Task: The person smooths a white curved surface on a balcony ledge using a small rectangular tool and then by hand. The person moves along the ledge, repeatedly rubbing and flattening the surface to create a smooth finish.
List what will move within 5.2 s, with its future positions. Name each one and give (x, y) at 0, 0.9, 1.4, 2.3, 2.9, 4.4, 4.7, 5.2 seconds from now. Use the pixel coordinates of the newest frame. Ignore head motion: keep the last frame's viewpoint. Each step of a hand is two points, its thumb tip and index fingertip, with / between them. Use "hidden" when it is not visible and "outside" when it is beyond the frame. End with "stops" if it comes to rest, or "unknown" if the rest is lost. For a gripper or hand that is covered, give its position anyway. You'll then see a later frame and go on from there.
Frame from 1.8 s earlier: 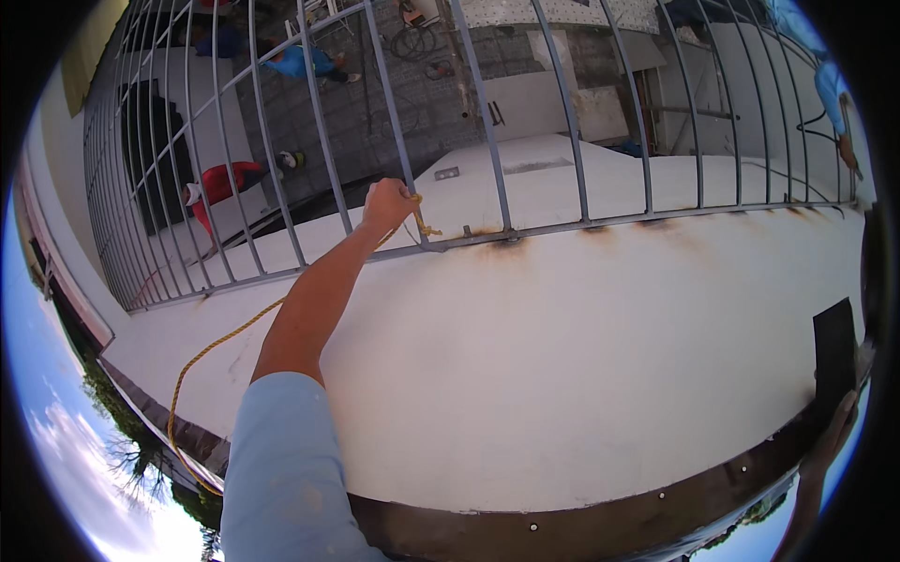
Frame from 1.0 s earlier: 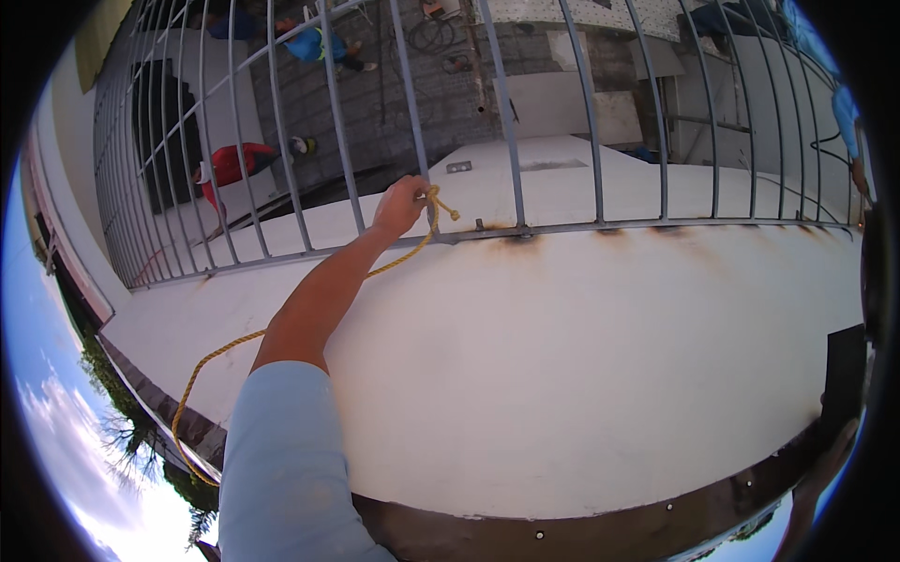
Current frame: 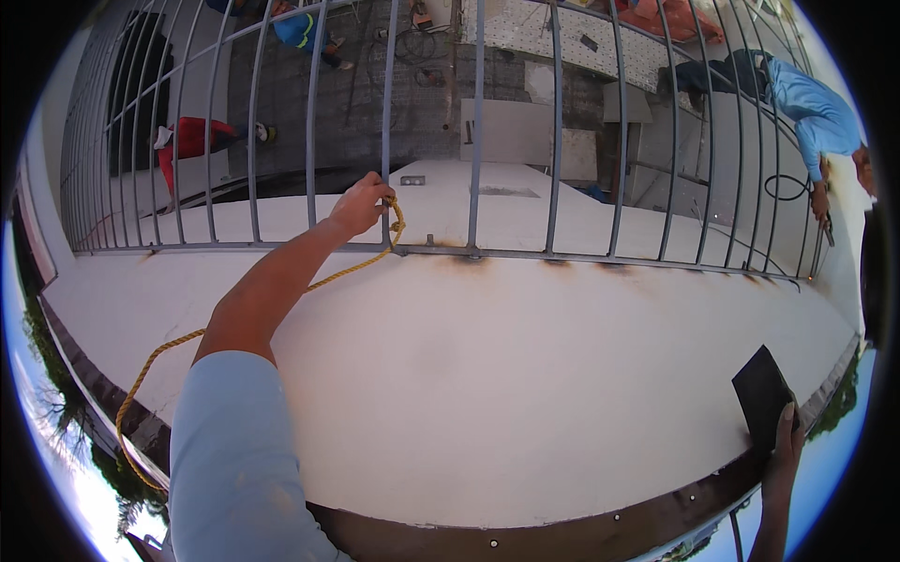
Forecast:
yellow rope: (359, 266) (353, 274) (359, 283) (358, 290) (358, 296) (346, 293) (338, 279) (342, 285)
dark rectangular sandpaper sheet: (765, 398) (408, 247) (415, 246) (416, 249) (409, 248) (420, 275) (386, 282) (404, 263)
left hand: (386, 207)/(389, 200) (383, 200)/(388, 197) (387, 207)/(388, 203) (385, 211)/(383, 200) (390, 212)/(393, 206) (392, 227)/(389, 225) (392, 218)/(390, 214) (386, 211)/(384, 201)
right hand: (799, 404)/(784, 388) (400, 222)/(404, 216) (418, 218)/(407, 203) (406, 211)/(406, 210) (406, 222)/(408, 216) (408, 232)/(415, 234) (389, 236)/(396, 239) (403, 216)/(408, 220)

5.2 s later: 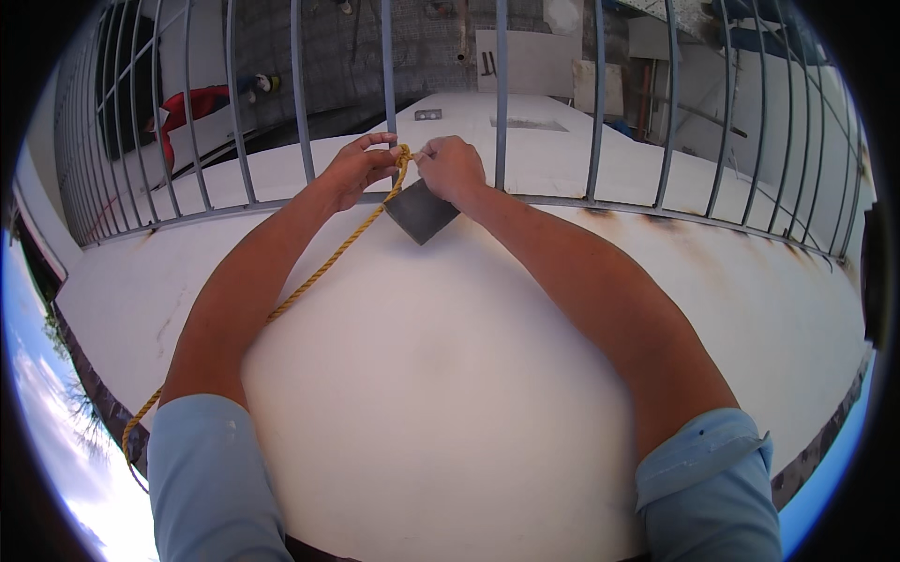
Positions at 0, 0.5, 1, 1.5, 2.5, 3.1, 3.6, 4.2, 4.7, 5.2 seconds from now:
yellow rope: (349, 243) (353, 237) (339, 223) (347, 236) (350, 233) (355, 222) (339, 233) (342, 227) (192, 345) (201, 335)
dark rectangular sandpaper sheet: (420, 212) (433, 218) (425, 223) (423, 223) (447, 196) (459, 187) (451, 212) (427, 199) (439, 203) (426, 178)
left hand: (396, 152)/(393, 141) (395, 154)/(387, 135) (388, 148)/(382, 142) (389, 159)/(386, 157) (415, 135)/(410, 135) (417, 129)/(410, 130) (398, 146)/(391, 130) (389, 137)/(381, 111) (407, 131)/(392, 140) (415, 134)/(411, 134)
right hand: (416, 158)/(422, 161) (417, 165)/(424, 163) (409, 165)/(419, 166) (407, 167)/(417, 167) (419, 145)/(420, 155) (424, 139)/(427, 129) (424, 156)/(429, 151) (410, 145)/(415, 141) (414, 145)/(420, 138) (420, 134)/(434, 133)

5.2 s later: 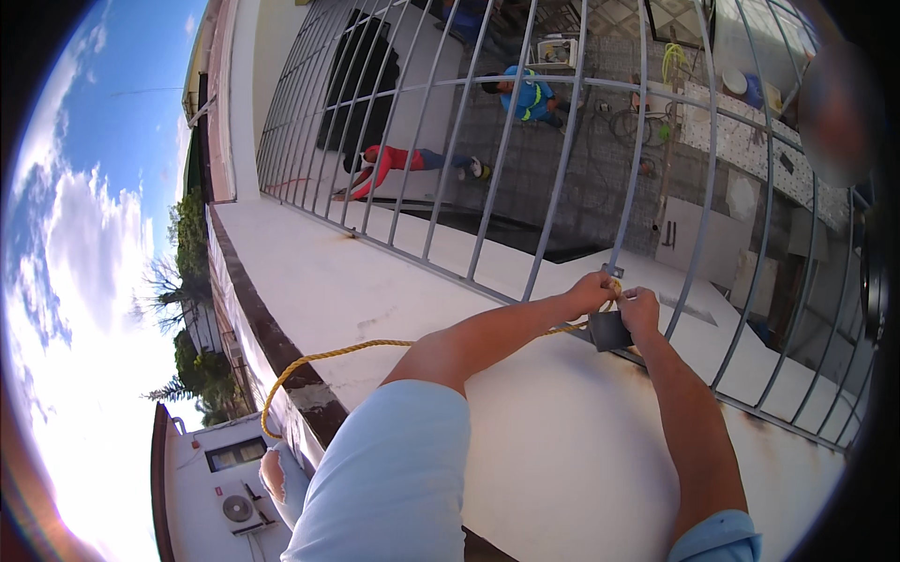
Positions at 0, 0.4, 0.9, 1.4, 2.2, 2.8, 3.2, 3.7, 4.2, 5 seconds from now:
yellow rope: (373, 343) (380, 342) (388, 330) (373, 331) (386, 320) (401, 327) (412, 325) (428, 318) (385, 306) (381, 310)
dark rectangular sandpaper sheet: (609, 330) (614, 325) (610, 344) (601, 327) (598, 328) (614, 331) (607, 344) (623, 350) (620, 342) (623, 328)
left hand: (616, 294)/(612, 292) (614, 296)/(609, 288) (606, 279)/(605, 282) (606, 296)/(609, 280) (603, 287)/(610, 273) (611, 277)/(621, 267) (613, 242)/(623, 233) (600, 232)/(600, 214) (601, 254)/(609, 248) (613, 260)/(608, 249)
right hand: (618, 296)/(628, 298) (617, 294)/(619, 296) (614, 293)/(612, 283) (601, 299)/(608, 292) (607, 296)/(607, 278) (620, 291)/(625, 276) (608, 302)/(614, 294) (627, 306)/(631, 307) (624, 291)/(632, 275) (624, 275)/(622, 268)

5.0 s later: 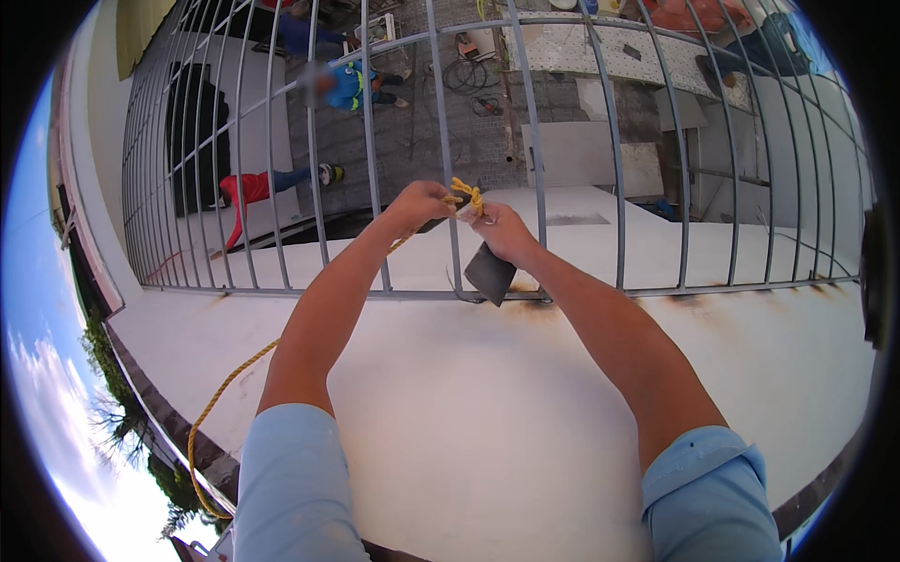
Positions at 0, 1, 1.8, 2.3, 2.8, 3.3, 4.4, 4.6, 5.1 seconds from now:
yellow rope: (253, 360) (319, 283) (268, 370) (244, 395) hidden hidden hidden hidden hidden
dark rectangular sandpaper sheet: (489, 273) (506, 280) hidden hidden hidden hidden hidden hidden hidden
left hand: (451, 211)/(445, 202) (308, 321)/(295, 297) (222, 480)/(226, 457) (217, 460)/(218, 445) unknown
right hand: (467, 221)/(463, 215) (474, 237)/(483, 216) unknown

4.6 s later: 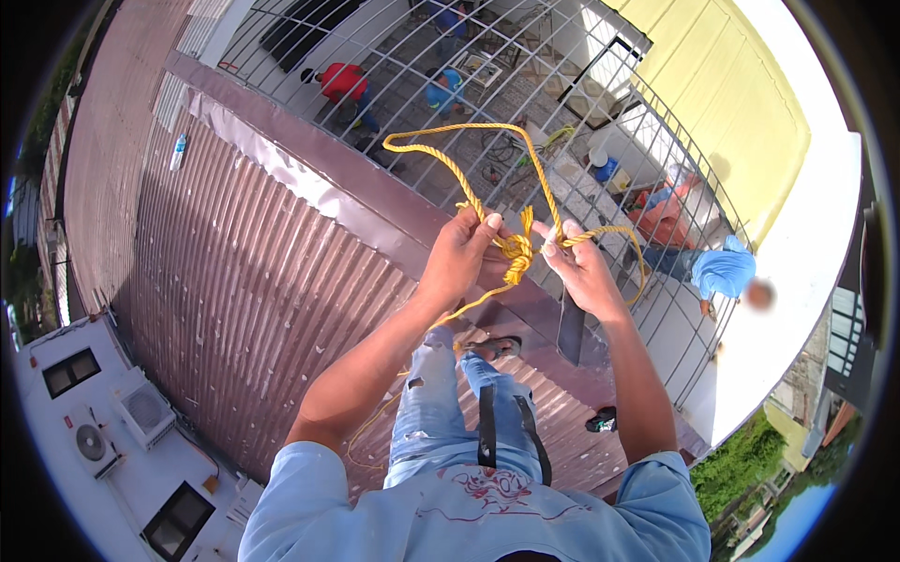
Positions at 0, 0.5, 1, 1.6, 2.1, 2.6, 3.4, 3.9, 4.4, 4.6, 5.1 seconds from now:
yellow rope: (517, 250) (627, 127) (639, 187) (599, 253) (603, 178) (498, 189) (521, 156) (484, 175) (570, 203) (588, 203) (541, 223)
dark rectangular sandpaper sheet: (571, 323) (691, 203) (674, 252) (618, 303) (641, 233) (523, 248) (500, 239) (490, 236) (638, 222) (703, 218) (552, 254)
left hand: (489, 218)/(495, 227) (524, 227)/(498, 194) (428, 282)/(424, 289) (476, 334)/(479, 316) (383, 318)/(384, 325) (484, 141)/(491, 150) (410, 287)/(409, 289) (456, 194)/(455, 200) (469, 303)/(466, 304) (441, 314)/(436, 316) (501, 193)/(504, 204)
right hand: (552, 236)/(551, 235) (672, 101)/(659, 115) (660, 175)/(652, 186) (620, 242)/(612, 251) (617, 165)/(611, 176) (496, 183)/(487, 181) (550, 80)/(545, 87) (493, 196)/(486, 203) (637, 151)/(614, 155) (680, 140)/(657, 149) (554, 207)/(559, 207)

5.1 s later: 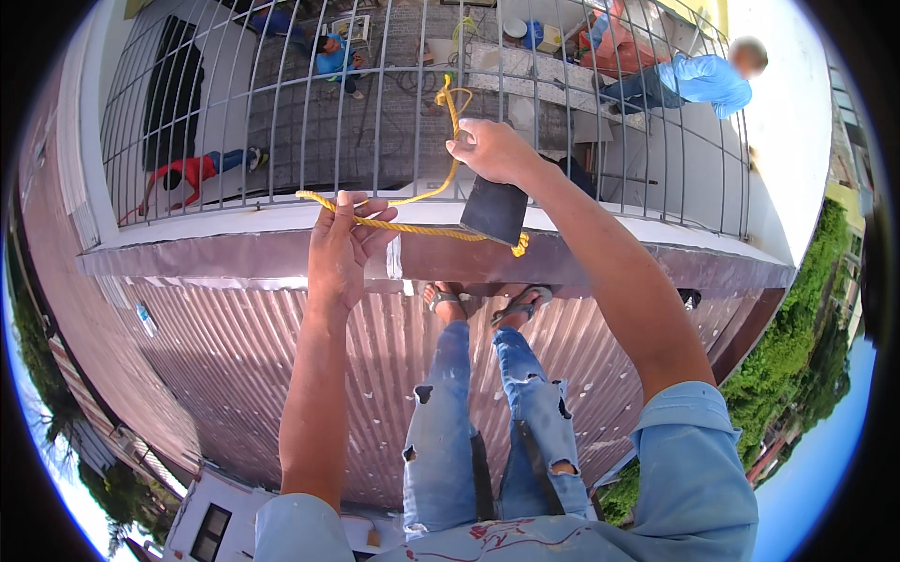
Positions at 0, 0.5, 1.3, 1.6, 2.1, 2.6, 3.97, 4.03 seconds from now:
yellow rope: (443, 183) (497, 120) (500, 100) hidden hidden hidden hidden hidden
dark rectangular sandpaper sheet: (495, 208) (601, 327) (551, 333) (485, 302) (462, 209) (511, 219) (361, 218) (384, 218)
left hand: (343, 197)/(364, 203) (494, 96)/(481, 82) (549, 339)/(544, 335) (473, 306)/(476, 305) (303, 227)/(296, 222) (261, 226)/(243, 223) (271, 220)/(253, 220) (268, 220)/(252, 222)
right hand: (450, 141)/(463, 131) (603, 261)/(596, 261) (588, 301)/(571, 298) (495, 297)/(479, 289) (453, 215)/(454, 198) (503, 220)/(505, 215) (368, 214)/(363, 217) (394, 219)/(386, 219)

